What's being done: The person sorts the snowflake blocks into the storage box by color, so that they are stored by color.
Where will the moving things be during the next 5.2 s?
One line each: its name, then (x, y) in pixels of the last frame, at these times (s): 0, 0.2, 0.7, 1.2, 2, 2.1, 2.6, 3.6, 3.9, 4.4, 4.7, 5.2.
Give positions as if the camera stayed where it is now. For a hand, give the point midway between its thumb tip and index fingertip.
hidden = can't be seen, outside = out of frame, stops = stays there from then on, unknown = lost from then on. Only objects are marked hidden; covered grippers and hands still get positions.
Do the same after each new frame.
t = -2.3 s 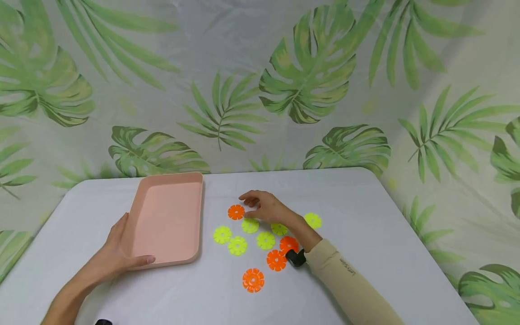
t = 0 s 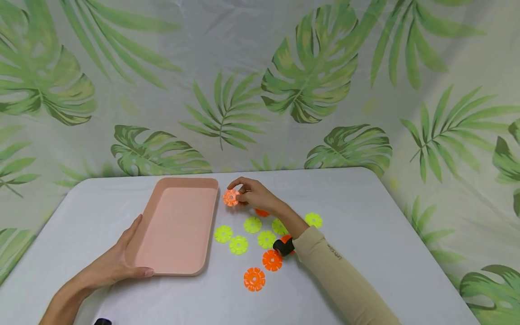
orange snowflake block: (232, 198) (228, 196) (221, 193) (214, 189) (208, 187) (207, 188) (207, 191) (206, 201) stops
right hand: (236, 194) (233, 193) (227, 189) (221, 186) (216, 183) (214, 185) (212, 188) (213, 188) (215, 185) (229, 184) (238, 185) (250, 187)

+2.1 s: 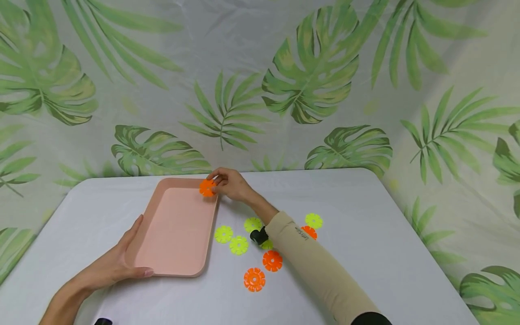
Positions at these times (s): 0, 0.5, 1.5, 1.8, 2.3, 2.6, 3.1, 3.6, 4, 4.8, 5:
orange snowflake block: (207, 188) (207, 191) (206, 201) stops
right hand: (215, 185) (213, 188) (213, 188) (215, 185) (230, 185) (239, 185) (250, 187) (260, 192) (263, 196) (266, 209) (266, 209)

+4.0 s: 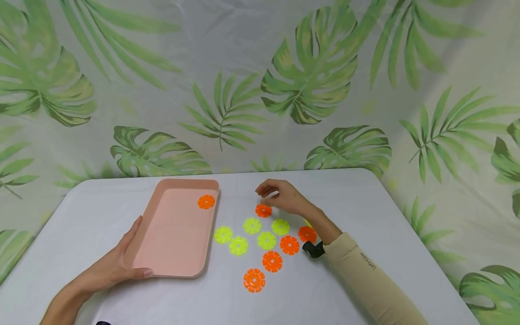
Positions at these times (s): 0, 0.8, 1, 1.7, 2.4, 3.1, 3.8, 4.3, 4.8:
orange snowflake block: (263, 210) (263, 210) (262, 209) (254, 207) (239, 195) (223, 190) (204, 191) (194, 192) (188, 194)
right hand: (263, 197) (265, 210) (265, 210) (256, 202) (244, 192) (229, 187) (211, 188) (202, 189) (197, 191)

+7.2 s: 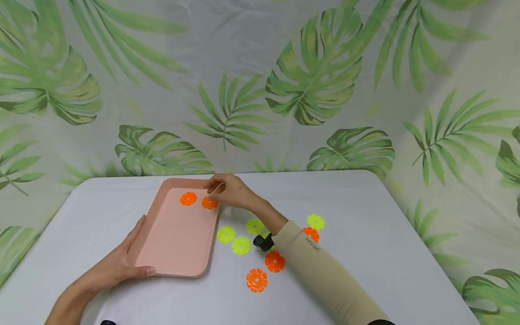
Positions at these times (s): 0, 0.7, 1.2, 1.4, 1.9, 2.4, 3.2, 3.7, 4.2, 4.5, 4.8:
orange snowflake block: (257, 280) (257, 280) (257, 280) (257, 280) (257, 280) (257, 280) (256, 281) (260, 276) (249, 250) (242, 231) (233, 217)
right hand: (211, 194) (228, 205) (237, 216) (241, 220) (245, 244) (252, 266) (258, 278) (261, 274) (247, 246) (241, 228) (235, 213)

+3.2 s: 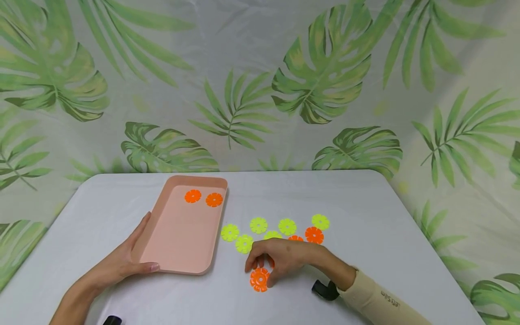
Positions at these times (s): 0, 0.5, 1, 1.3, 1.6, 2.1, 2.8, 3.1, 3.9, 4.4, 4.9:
orange snowflake block: (260, 280) (264, 275) (253, 249) (246, 230) (237, 215) (220, 206) (196, 193) (189, 193) (183, 195) (183, 196) (177, 198)
right hand: (262, 277) (265, 273) (251, 245) (245, 226) (239, 211) (225, 201) (204, 191) (198, 190) (193, 194) (192, 192) (192, 189)

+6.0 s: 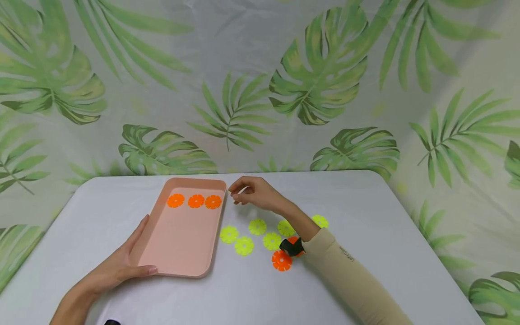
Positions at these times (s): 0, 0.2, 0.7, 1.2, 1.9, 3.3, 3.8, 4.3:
orange snowflake block: (281, 260) (281, 260) (281, 260) (281, 260) (281, 260) (276, 249) (260, 233) (245, 221)
right hand: (236, 195) (242, 198) (257, 208) (270, 218) (283, 251) (277, 245) (261, 228) (247, 215)

